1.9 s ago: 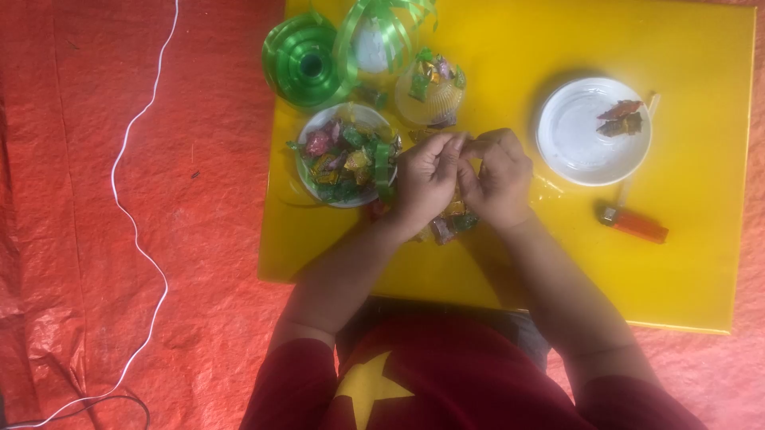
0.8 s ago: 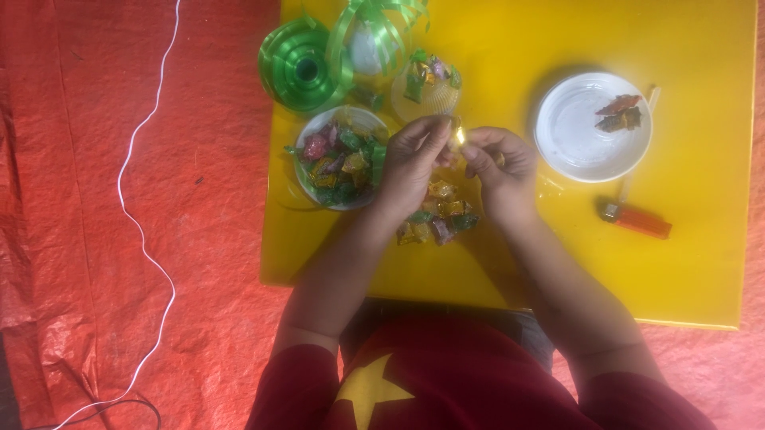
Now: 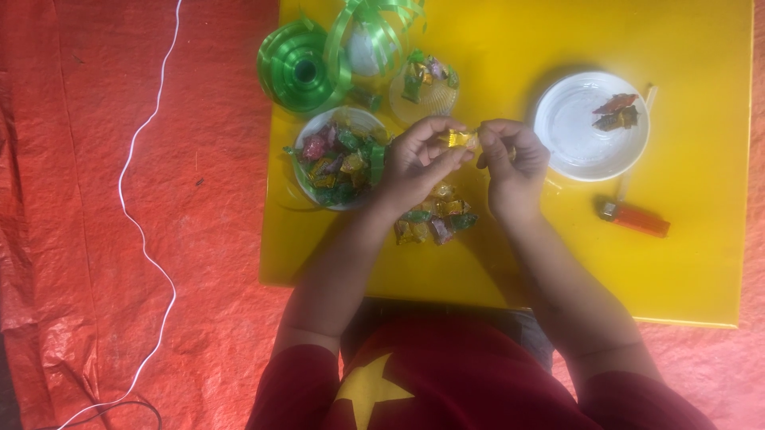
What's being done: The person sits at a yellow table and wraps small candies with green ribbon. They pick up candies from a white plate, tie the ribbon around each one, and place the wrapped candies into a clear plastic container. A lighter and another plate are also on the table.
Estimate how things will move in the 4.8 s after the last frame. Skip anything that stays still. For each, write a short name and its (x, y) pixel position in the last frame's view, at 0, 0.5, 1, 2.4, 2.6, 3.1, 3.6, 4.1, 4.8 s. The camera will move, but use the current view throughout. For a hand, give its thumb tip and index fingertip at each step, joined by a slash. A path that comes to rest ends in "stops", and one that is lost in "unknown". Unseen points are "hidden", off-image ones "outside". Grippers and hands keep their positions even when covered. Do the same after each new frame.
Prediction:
yellow candy wrapper: (459, 139) (463, 122) (465, 130) (456, 141) (456, 137) (447, 143) hidden hidden hidden
left hand: (464, 154)/(469, 128) (455, 145)/(465, 130) (457, 145)/(469, 135) (459, 148)/(473, 125) (467, 154)/(475, 127) (456, 152)/(466, 135) (447, 147)/(449, 159) (444, 150)/(438, 171) (443, 142)/(435, 167)
right hand: (487, 130)/(483, 132) (469, 133)/(462, 128) (483, 144)/(465, 133) (460, 151)/(464, 135) (458, 150)/(458, 144) (454, 158)/(455, 145) (441, 170)/(447, 164) (443, 175)/(448, 176) (446, 165)/(452, 174)

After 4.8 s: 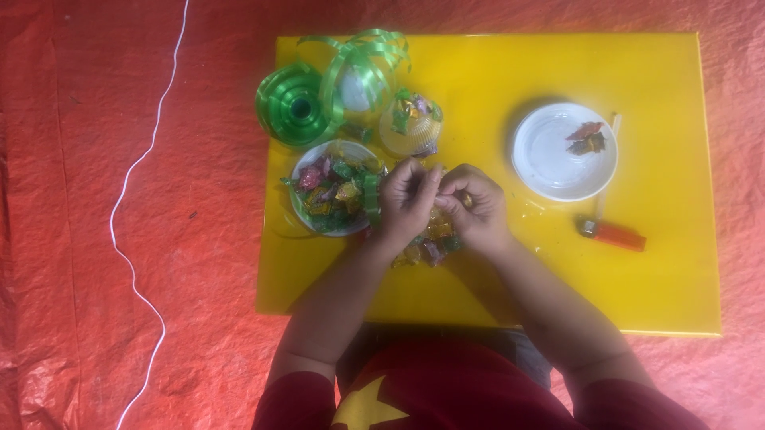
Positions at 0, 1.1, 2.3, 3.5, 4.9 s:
yellow candy wrapper: hidden (436, 155) (440, 148) (457, 152) (449, 156)
left hand: (431, 169)/(424, 192) (439, 161)/(441, 147) (432, 161)/(434, 133) (441, 167)/(451, 153) (443, 162)/(443, 153)
right hand: (434, 190)/(440, 198) (445, 168)/(439, 171) (458, 163)/(457, 158) (462, 163)/(457, 144) (469, 162)/(448, 153)

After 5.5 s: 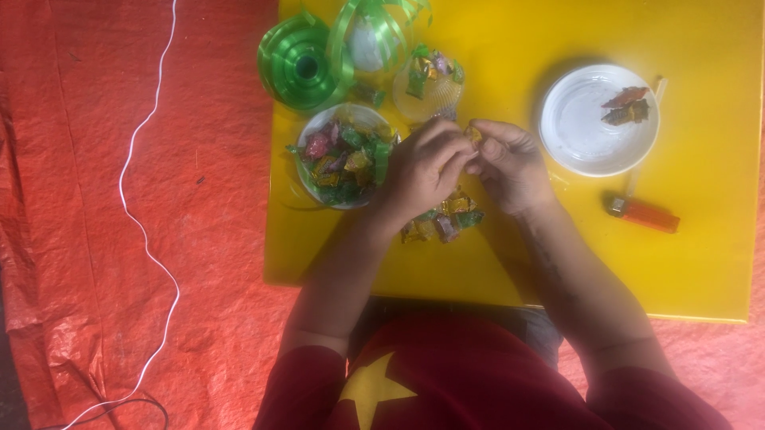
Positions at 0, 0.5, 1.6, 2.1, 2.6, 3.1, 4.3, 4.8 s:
yellow candy wrapper: (473, 134) (476, 134) (438, 140) (480, 130) (480, 135) (490, 126) (453, 131) (450, 125)
left hand: (467, 148)/(471, 156) (471, 151)/(481, 147) (431, 126)/(443, 110) (478, 150)/(468, 132) (468, 140)/(464, 140) (463, 141)/(468, 134) (452, 127)/(448, 132) (456, 127)/(454, 120)
right hand: (490, 142)/(480, 125) (492, 143)/(475, 128) (460, 149)/(452, 156) (563, 104)/(498, 92) (512, 107)/(492, 99) (496, 131)/(505, 105) (475, 141)/(485, 109) (467, 141)/(472, 128)

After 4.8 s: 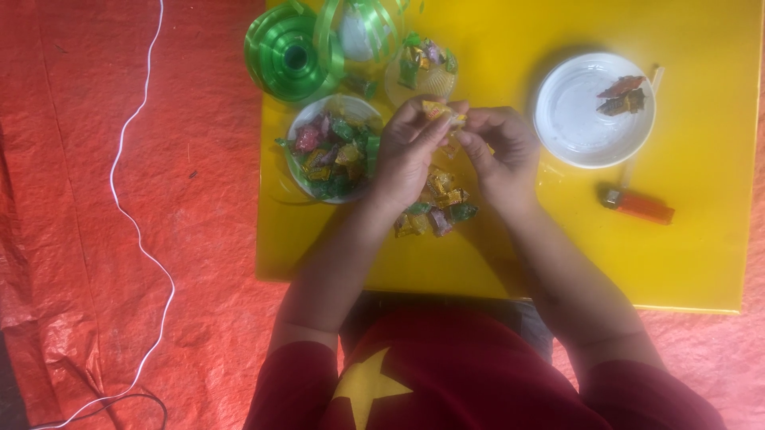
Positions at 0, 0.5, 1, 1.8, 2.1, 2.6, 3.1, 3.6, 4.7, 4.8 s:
yellow candy wrapper: (442, 113) (454, 124) (466, 131) (454, 128) (458, 113) (466, 116) (465, 111) hidden (459, 134) (455, 136)
left hand: (448, 116)/(447, 109) (458, 133)/(459, 119) (461, 136)/(466, 138) (444, 118)/(455, 125) (445, 118)/(455, 111) (452, 129)/(466, 118) (460, 133)/(469, 119) (461, 137)/(467, 127) (457, 127)/(462, 128) (454, 127)/(459, 129)
right hand: (460, 130)/(465, 117) (476, 123)/(474, 117) (474, 128)/(468, 134) (472, 132)/(469, 132) (472, 128)/(463, 133) (476, 122)/(464, 123) (471, 122)/(461, 128) (476, 126)/(463, 132) (469, 134)/(465, 131) (469, 129)/(475, 117)

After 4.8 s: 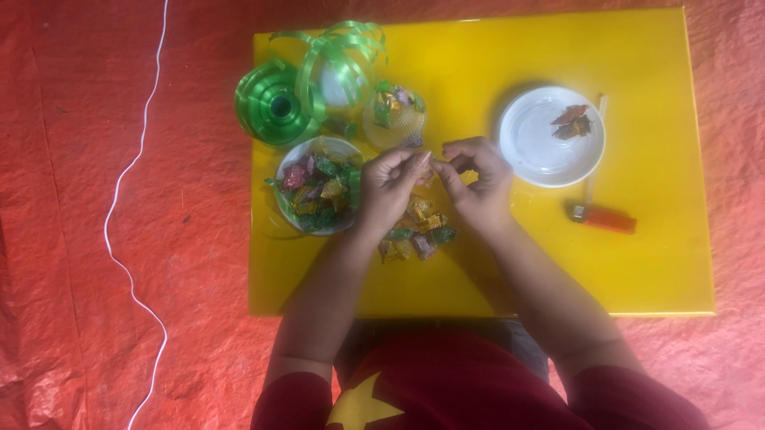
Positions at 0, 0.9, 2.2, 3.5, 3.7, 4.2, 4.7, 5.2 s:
yellow candy wrapper: (428, 167) (419, 175) (422, 160) (453, 155) (451, 158) (420, 152) (385, 146) (404, 141)
left hand: (425, 159)/(431, 161) (420, 152)/(420, 172) (408, 152)/(416, 168) (433, 172)/(449, 161) (436, 170)/(445, 157) (424, 164)/(434, 175) (366, 133)/(383, 144) (392, 142)/(402, 148)
right hand: (440, 160)/(444, 150) (424, 167)/(423, 167) (433, 172)/(435, 175) (461, 152)/(443, 174) (461, 154)/(445, 175) (445, 164)/(437, 190) (452, 164)/(443, 191) (449, 154)/(433, 149)

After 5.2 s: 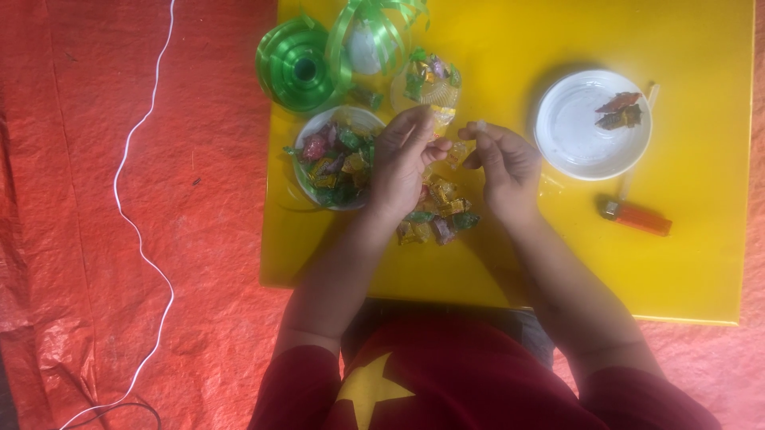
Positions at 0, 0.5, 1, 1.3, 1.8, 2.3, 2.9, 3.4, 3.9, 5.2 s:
yellow candy wrapper: (441, 118) (448, 123) (451, 121) (447, 123) (445, 139) (444, 153) (476, 146) (466, 144) (476, 149) (470, 135)
left hand: (428, 118)/(437, 125) (448, 133)/(449, 121) (442, 128)/(444, 110) (443, 129)/(451, 117) (476, 143)/(483, 125) (431, 143)/(437, 139) (469, 145)/(476, 149) (459, 148)/(453, 147) (465, 142)/(468, 149) (456, 140)/(457, 132)
right hand: (486, 136)/(469, 129) (472, 129)/(463, 143) (473, 131)/(474, 136) (486, 126)/(479, 136) (488, 144)/(489, 140) (445, 143)/(436, 140) (492, 134)/(482, 141) (485, 137)/(475, 137) (488, 134)/(475, 141) (482, 143)/(467, 137)

